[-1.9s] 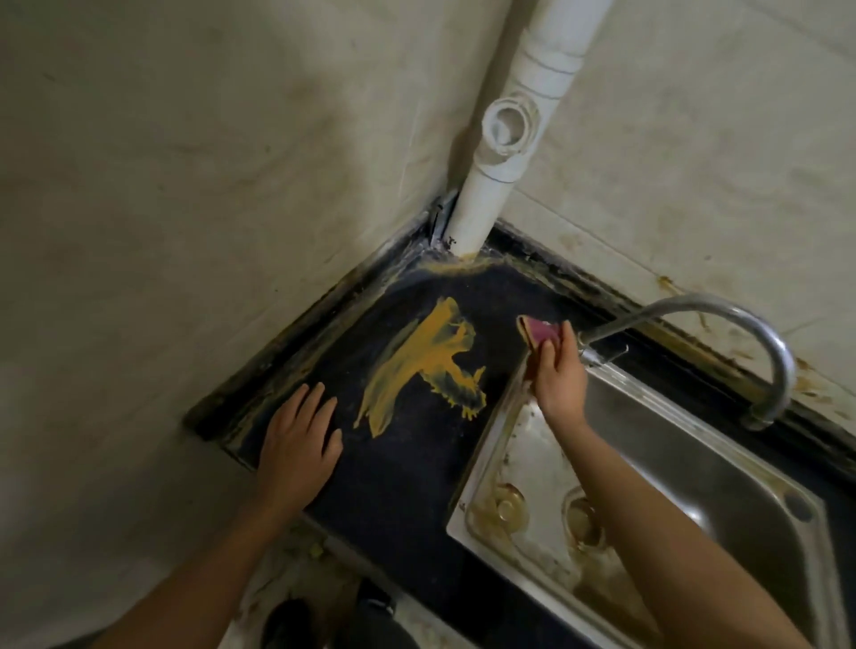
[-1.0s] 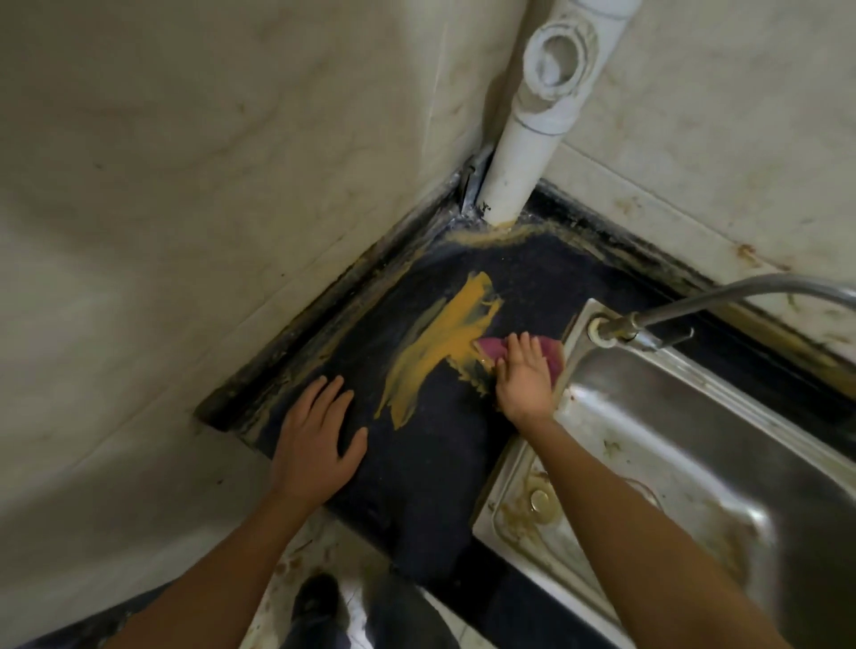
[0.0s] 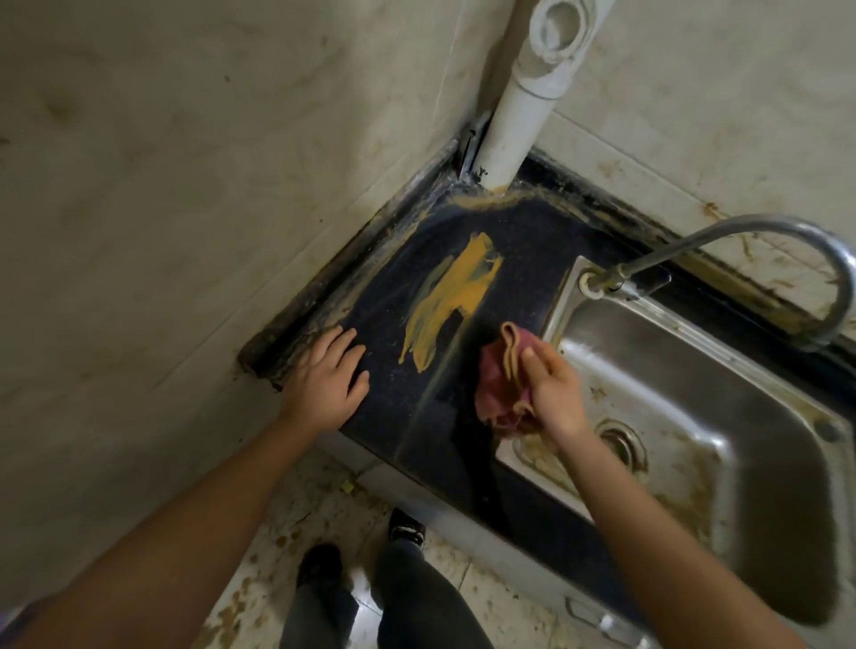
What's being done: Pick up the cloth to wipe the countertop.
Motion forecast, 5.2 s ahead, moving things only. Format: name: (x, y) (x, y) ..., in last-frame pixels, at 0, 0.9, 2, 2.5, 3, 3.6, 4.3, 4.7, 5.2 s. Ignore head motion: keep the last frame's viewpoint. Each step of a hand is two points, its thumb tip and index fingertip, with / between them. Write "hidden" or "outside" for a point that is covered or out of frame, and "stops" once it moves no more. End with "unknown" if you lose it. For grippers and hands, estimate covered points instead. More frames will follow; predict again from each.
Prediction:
pink cloth with yellow trim: (508, 381) (483, 239) (444, 403) (510, 224) (434, 255) (343, 433) (495, 338) (467, 331) (500, 232)
left hand: (364, 369)/(351, 361) (364, 357)/(358, 344) (356, 360)/(350, 350) (355, 357)/(354, 344) (356, 352)/(348, 345) (275, 402)/(266, 388) (321, 390)/(312, 382) (315, 381)/(304, 371) (308, 388)/(295, 376)
right hand: (525, 345)/(511, 332) (494, 233)/(492, 221) (451, 364)/(437, 341) (522, 196)/(511, 191) (439, 251)/(427, 237) (346, 461)/(320, 442) (518, 308)/(510, 292) (458, 361)/(448, 345) (475, 240)/(480, 223)

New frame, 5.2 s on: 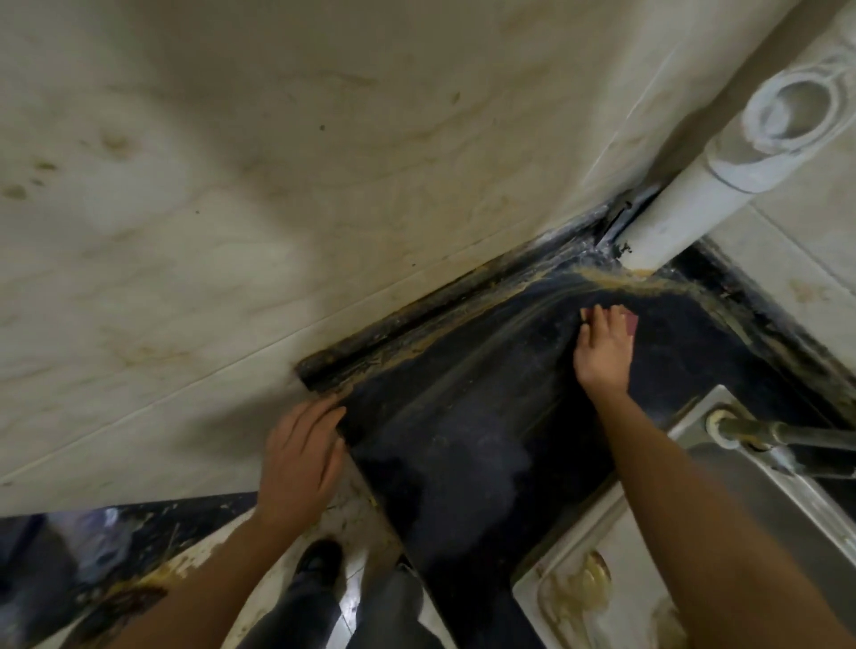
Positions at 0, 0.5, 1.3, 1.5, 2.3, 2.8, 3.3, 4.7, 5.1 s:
pink cloth with yellow trim: (621, 324) (449, 368) (505, 502) (505, 505) (527, 497) (604, 394) (664, 356) (452, 546) outside
left hand: (341, 424)/(339, 402) (299, 428)/(299, 404) (285, 470)/(301, 431) (288, 482)/(299, 443) (314, 471)/(323, 441) (355, 452)/(352, 431) (407, 411)/(399, 399) (367, 502)/(375, 470) (474, 647)/(476, 597)
right hand: (587, 323)/(601, 305) (411, 386)/(401, 366) (538, 484)/(554, 461) (530, 512)/(553, 475) (534, 471)/(548, 464) (620, 401)/(638, 378) (647, 364)/(664, 351) (406, 582)/(411, 554) outside

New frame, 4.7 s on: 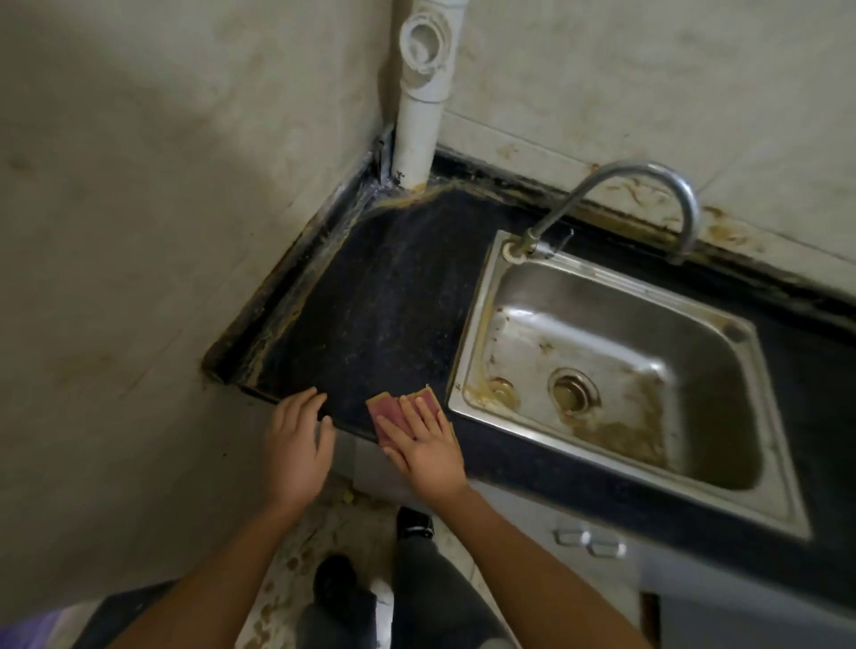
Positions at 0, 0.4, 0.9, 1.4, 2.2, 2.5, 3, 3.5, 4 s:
pink cloth with yellow trim: (404, 415) (517, 469) (682, 548) outside outside outside outside (843, 582) (776, 500)
left hand: (325, 413)/(320, 403) (443, 440)/(434, 427) (528, 538)/(531, 508) (770, 574)/(732, 537) outside outside outside outside (713, 436)/(741, 455)
right hand: (386, 453)/(382, 444) (496, 506)/(485, 493) (667, 569)/(645, 553) (840, 624)/(819, 584) outside outside outside outside outside

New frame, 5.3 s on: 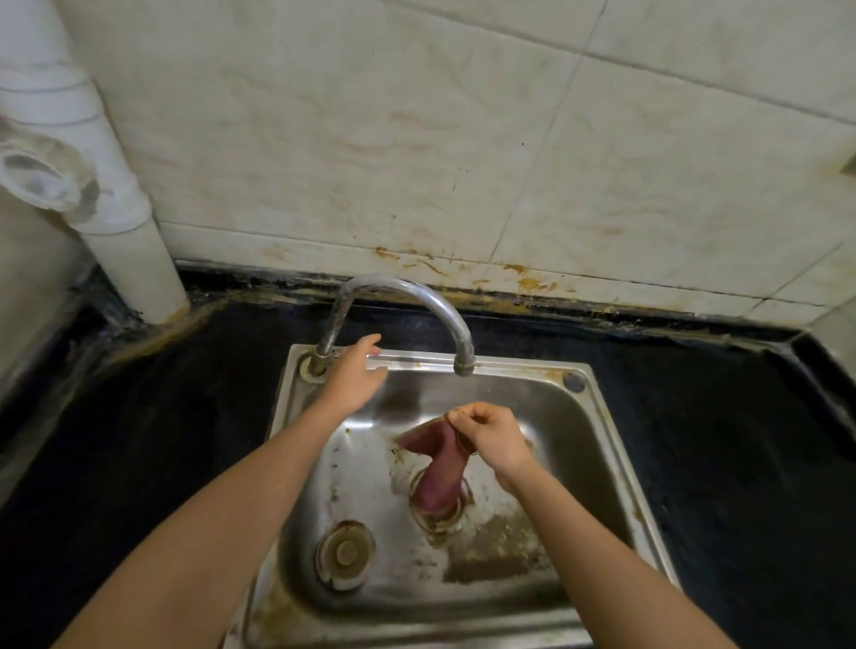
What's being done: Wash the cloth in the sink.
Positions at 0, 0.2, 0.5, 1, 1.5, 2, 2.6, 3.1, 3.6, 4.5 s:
pink cloth with yellow trim: (437, 462) (427, 461) (430, 448) (442, 433) (445, 428) (472, 400) (496, 406) (473, 414) (442, 410) (442, 422)
left hand: (381, 368)/(376, 334) (382, 378)/(379, 344) (381, 375)/(378, 341) (417, 387)/(417, 354) (449, 392)/(452, 391) (441, 403)/(444, 406) (473, 371)/(474, 371) (439, 381)/(444, 381) (407, 381)/(410, 379) (435, 393)/(432, 377)
right hand: (448, 415)/(445, 424) (442, 412)/(444, 422) (437, 401)/(439, 413) (444, 386)/(450, 401) (461, 378)/(454, 375) (505, 348)/(499, 335) (542, 378)/(534, 363) (536, 377)/(528, 365) (503, 371)/(496, 358) (444, 375)/(445, 372)

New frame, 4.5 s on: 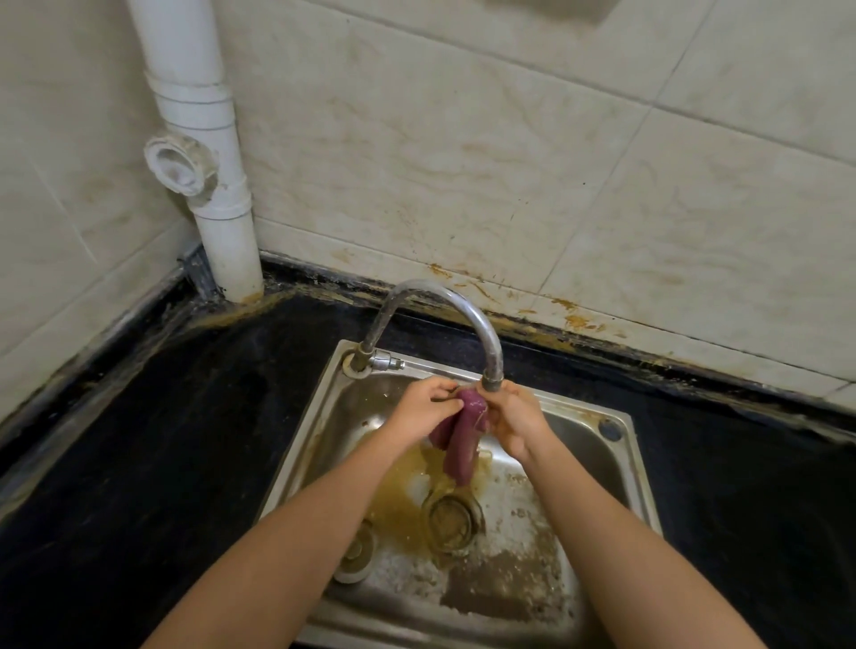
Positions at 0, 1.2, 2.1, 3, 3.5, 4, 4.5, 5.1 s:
pink cloth with yellow trim: (463, 432) (445, 435) (459, 439) (459, 439) (455, 431) (450, 424) (444, 422) (464, 429)
left hand: (461, 404)/(462, 389) (470, 388)/(466, 395) (455, 382)/(460, 386) (461, 381)/(464, 398) (459, 383)/(460, 385) (454, 378)/(462, 387) (436, 384)/(445, 373) (459, 377)/(464, 384)
right hand: (473, 388)/(474, 385) (466, 406)/(463, 413) (484, 426)/(497, 443) (482, 404)/(486, 409) (481, 392)/(488, 402) (477, 403)/(479, 386) (472, 408)/(475, 411) (475, 395)/(485, 412)

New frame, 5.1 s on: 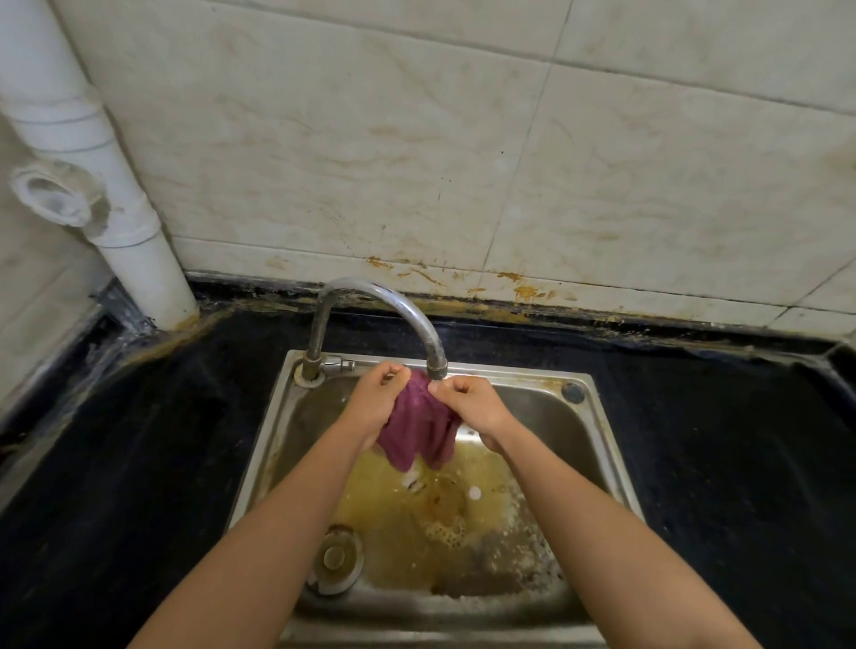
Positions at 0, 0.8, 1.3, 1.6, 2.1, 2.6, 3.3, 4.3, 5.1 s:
pink cloth with yellow trim: (420, 422) (403, 417) (397, 414) (414, 416) (415, 404) (410, 421) (407, 419) (425, 416) (459, 410)
left hand: (408, 370)/(412, 377) (352, 364)/(362, 360) (354, 379)/(359, 381) (405, 383)/(412, 385) (393, 368)/(413, 379) (381, 383)/(391, 399) (383, 379)/(413, 393) (421, 397)/(421, 398) (453, 391)/(446, 415)
right hand: (426, 385)/(438, 400) (457, 410)/(458, 413) (423, 375)/(424, 370) (437, 376)/(436, 372) (448, 411)/(445, 400) (413, 386)/(407, 399) (432, 382)/(423, 412) (418, 380)/(419, 382) (478, 384)/(470, 361)

